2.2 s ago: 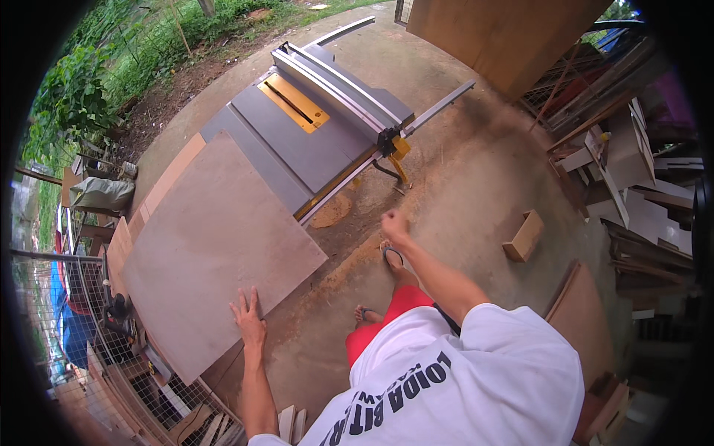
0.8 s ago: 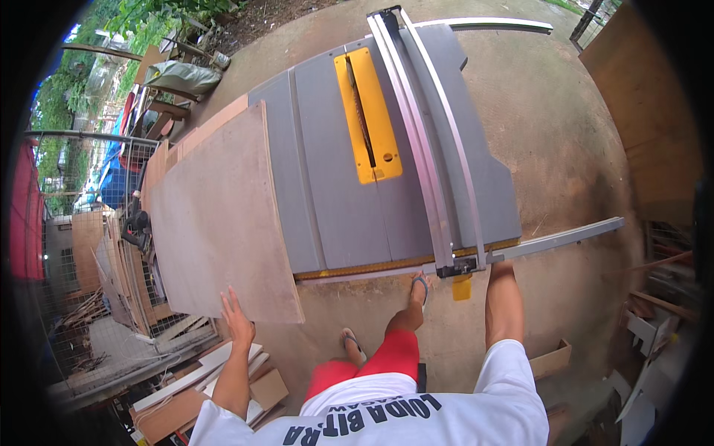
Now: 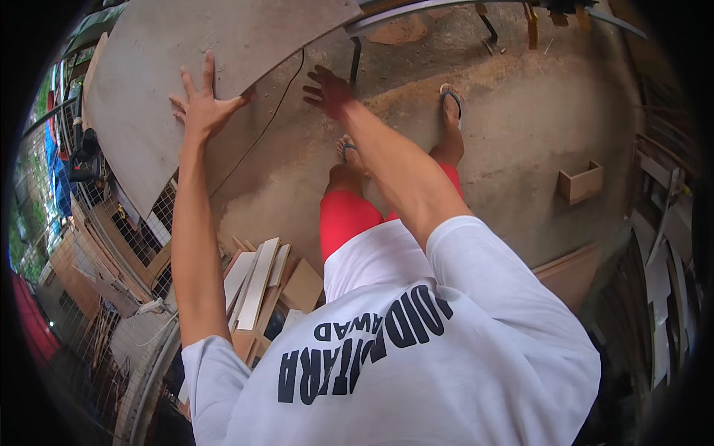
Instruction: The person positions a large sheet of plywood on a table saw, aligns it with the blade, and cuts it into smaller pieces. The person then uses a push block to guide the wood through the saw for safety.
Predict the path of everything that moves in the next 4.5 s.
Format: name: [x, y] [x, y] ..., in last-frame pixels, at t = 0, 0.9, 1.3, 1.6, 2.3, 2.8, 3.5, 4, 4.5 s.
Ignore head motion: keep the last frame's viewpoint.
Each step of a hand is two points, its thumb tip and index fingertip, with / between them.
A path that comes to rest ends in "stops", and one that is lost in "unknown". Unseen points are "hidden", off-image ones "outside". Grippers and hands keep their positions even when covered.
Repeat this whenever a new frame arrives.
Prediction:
large brown plywood sheet: [178, 56] [178, 41] [195, 5] [162, 59] [177, 68] [265, 92] [373, 72] stops
left hand: [249, 100]/[212, 55] [227, 121]/[213, 66] [239, 116]/[217, 63] [198, 132]/[171, 123] [156, 183]/[154, 204] [186, 216]/[192, 213] [242, 218]/[243, 214] [244, 219]/[222, 214] [241, 220]/[222, 217]
right hand: [319, 71]/[316, 65] [383, 11]/[379, 2] [383, 26]/[385, 21] [303, 97]/[308, 86] [348, 27]/[402, 10] [466, 118]/[492, 125] [566, 116]/[570, 123] [566, 146]/[579, 128] [538, 157]/[523, 152]

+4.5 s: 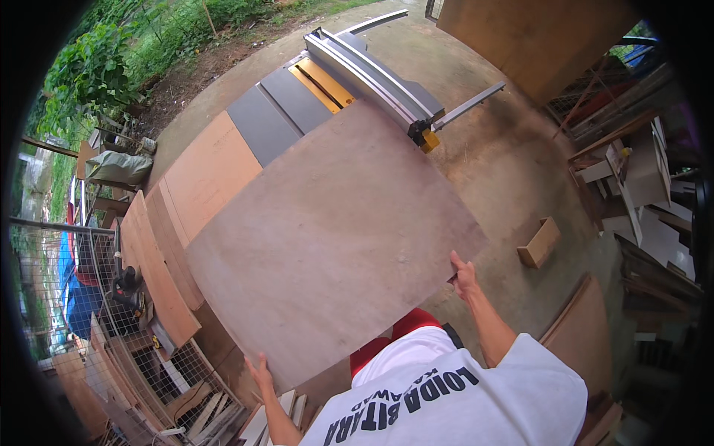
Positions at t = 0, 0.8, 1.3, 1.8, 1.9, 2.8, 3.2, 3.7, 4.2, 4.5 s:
large brown plywood sheet: [331, 240] [321, 221] [315, 216] [313, 207] [312, 205] [303, 193] [299, 195] [295, 190] [294, 180] [292, 176]
left hand: [261, 353]/[246, 353] [248, 336]/[233, 338] [241, 327]/[226, 328] [239, 321]/[223, 330] [237, 318]/[224, 329] [224, 299]/[208, 312] [225, 297]/[211, 305] [224, 304]/[215, 322] [221, 292]/[211, 320] [217, 286]/[206, 316]
right hand: [453, 251]/[448, 254] [438, 230]/[434, 234] [430, 219]/[427, 225] [426, 213]/[422, 220] [424, 211]/[420, 217] [408, 192]/[409, 205] [355, 267]/[349, 227] [349, 268]/[341, 231] [345, 259]/[338, 223] [341, 255]/[334, 217]

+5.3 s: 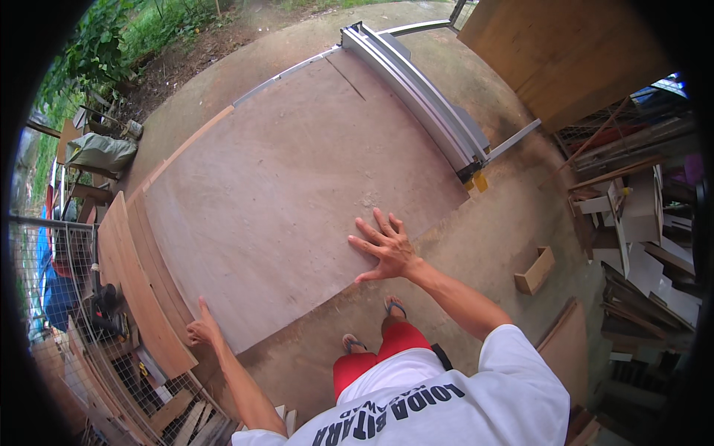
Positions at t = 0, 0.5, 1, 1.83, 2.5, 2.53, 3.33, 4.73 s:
large brown plywood sheet: [295, 182] [290, 172] [287, 165] [279, 164] [279, 171] [278, 169] [272, 147] [263, 131]
left hand: [205, 296]/[194, 326] [198, 285]/[192, 312] [193, 275]/[185, 303] [250, 314]/[214, 279] [238, 308]/[204, 273] [237, 307]/[204, 272] [236, 293]/[201, 259] [222, 272]/[190, 238]
right hand: [360, 283]/[352, 239] [352, 271]/[344, 227] [344, 257]/[337, 213] [327, 263]/[324, 215] [318, 256]/[313, 210] [317, 255]/[312, 209] [313, 241]/[307, 193] [300, 216]/[293, 172]

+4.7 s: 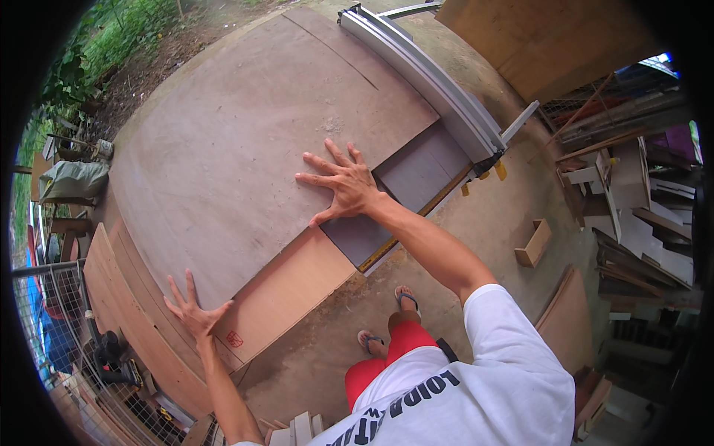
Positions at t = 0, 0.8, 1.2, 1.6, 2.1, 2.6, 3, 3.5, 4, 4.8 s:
large brown plywood sheet: [257, 134] [257, 132] [256, 132] [255, 128] [252, 128] [251, 127] [251, 122] [250, 118] [245, 122] [244, 117]
left hand: [232, 302]/[188, 271] [229, 297]/[187, 266] [207, 280]/[165, 272] [227, 310]/[182, 282] [222, 312]/[181, 283] [221, 307]/[179, 282] [218, 305]/[176, 278] [212, 301]/[173, 275] [209, 295]/[170, 270] [205, 286]/[167, 263]
right hand: [316, 227]/[300, 178] [313, 223]/[298, 170] [308, 224]/[296, 174] [303, 234]/[297, 182] [299, 237]/[297, 184] [295, 234]/[292, 182] [292, 230]/[289, 179] [289, 226]/[285, 176] unknown

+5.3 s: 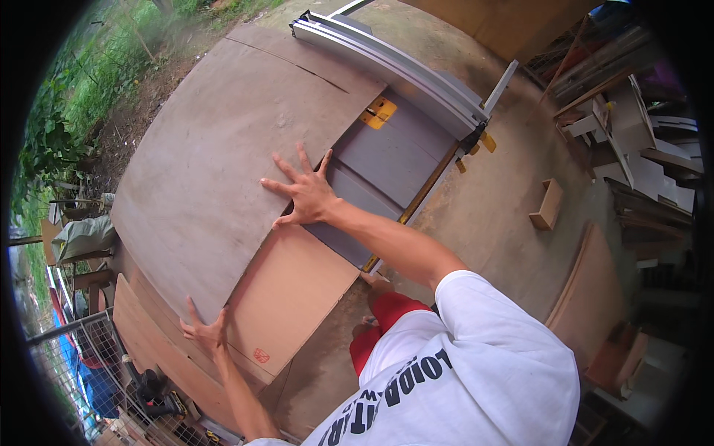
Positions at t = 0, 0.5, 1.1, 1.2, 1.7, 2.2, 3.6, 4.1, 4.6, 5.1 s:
large brown plywood sheet: [226, 145] [225, 144] [225, 141] [225, 141] [223, 145] [221, 142] [223, 138] stops
left hand: [223, 309]/[185, 298] [227, 308]/[184, 296] [227, 309]/[186, 300] [227, 307]/[185, 299] [223, 305]/[181, 296] [227, 304]/[184, 296] [261, 256]/[220, 229] [278, 219]/[250, 190] unknown
right hand: [277, 230]/[265, 183] [283, 220]/[307, 161] [283, 218]/[305, 161] [282, 218]/[304, 160] [343, 157]/[347, 142] [387, 91]/[376, 50] [380, 90]/[376, 49] [380, 90]/[378, 49] [379, 90]/[379, 49] [377, 90]/[373, 47]

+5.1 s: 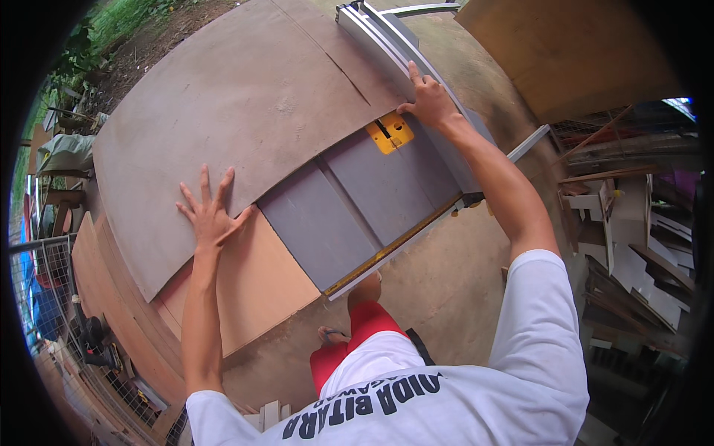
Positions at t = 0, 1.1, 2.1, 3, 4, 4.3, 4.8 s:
left hand: [253, 210]/[230, 172] [298, 172]/[279, 141] [297, 169]/[277, 138] [294, 168]/[274, 137] [294, 168]/[276, 139] [293, 165]/[274, 137] [288, 170]/[269, 139]
right hand: [397, 109]/[410, 63] [394, 112]/[400, 64] [395, 108]/[400, 64] [394, 105]/[397, 65] [396, 106]/[400, 66] [395, 104]/[398, 64] [471, 177]/[475, 178]

